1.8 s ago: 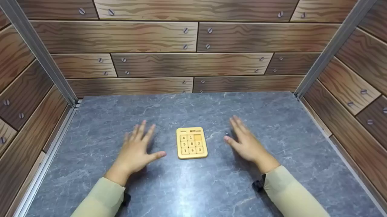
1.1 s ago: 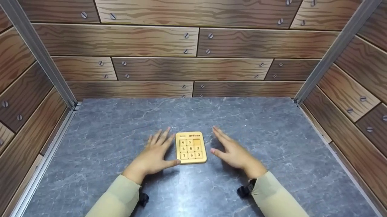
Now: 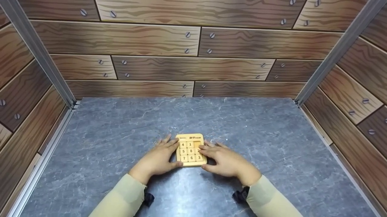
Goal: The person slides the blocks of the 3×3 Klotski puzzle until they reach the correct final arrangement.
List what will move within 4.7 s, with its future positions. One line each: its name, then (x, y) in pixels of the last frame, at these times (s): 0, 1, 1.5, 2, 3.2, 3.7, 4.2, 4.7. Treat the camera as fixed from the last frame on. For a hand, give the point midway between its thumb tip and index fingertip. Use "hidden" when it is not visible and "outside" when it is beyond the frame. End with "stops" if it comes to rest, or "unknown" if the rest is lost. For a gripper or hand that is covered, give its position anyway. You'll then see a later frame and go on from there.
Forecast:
right hand: (205, 159) (204, 156) (204, 160) (205, 170) (203, 162) (200, 166) (198, 171) (204, 170)

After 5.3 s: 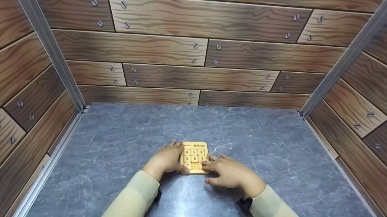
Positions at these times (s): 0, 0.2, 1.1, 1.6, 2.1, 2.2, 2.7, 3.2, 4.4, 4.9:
right hand: (208, 175) (206, 171) (201, 177) (200, 171) (193, 170) (194, 170) (200, 170) (199, 171) stops

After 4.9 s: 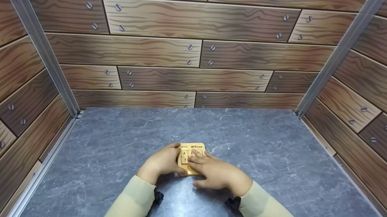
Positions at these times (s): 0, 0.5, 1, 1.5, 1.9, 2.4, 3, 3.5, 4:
right hand: (196, 174) (200, 179) (196, 180) (196, 176) (208, 170) (209, 177) (203, 179) (205, 169) (206, 174)

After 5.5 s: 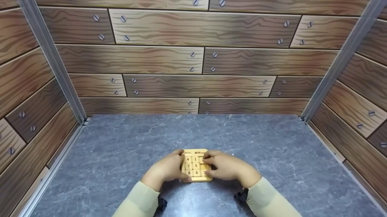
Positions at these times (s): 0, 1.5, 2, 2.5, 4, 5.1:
right hand: (209, 168) (203, 168) (206, 168) (208, 165) (202, 168) (198, 171)

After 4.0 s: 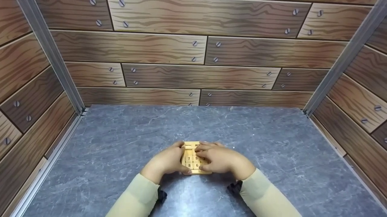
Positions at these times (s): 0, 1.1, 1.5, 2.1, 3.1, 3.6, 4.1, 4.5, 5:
wooden number tile 6: (197, 165) (197, 165) (197, 165) (197, 165) (197, 165) (197, 165) (197, 165) (191, 165) (189, 165)
right hand: (202, 161) (198, 164) (197, 163) (196, 178) (198, 170) (205, 174) (202, 176) (198, 178) (215, 172)

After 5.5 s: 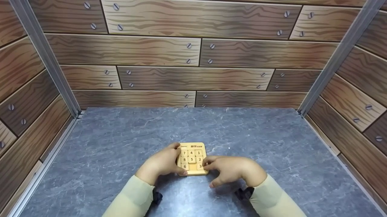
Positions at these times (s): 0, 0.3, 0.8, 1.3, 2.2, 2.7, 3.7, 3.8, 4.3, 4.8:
right hand: (211, 179) (207, 179) (204, 178) (205, 171) (206, 179) (203, 165) (206, 168) (206, 168) (202, 159) (197, 162)

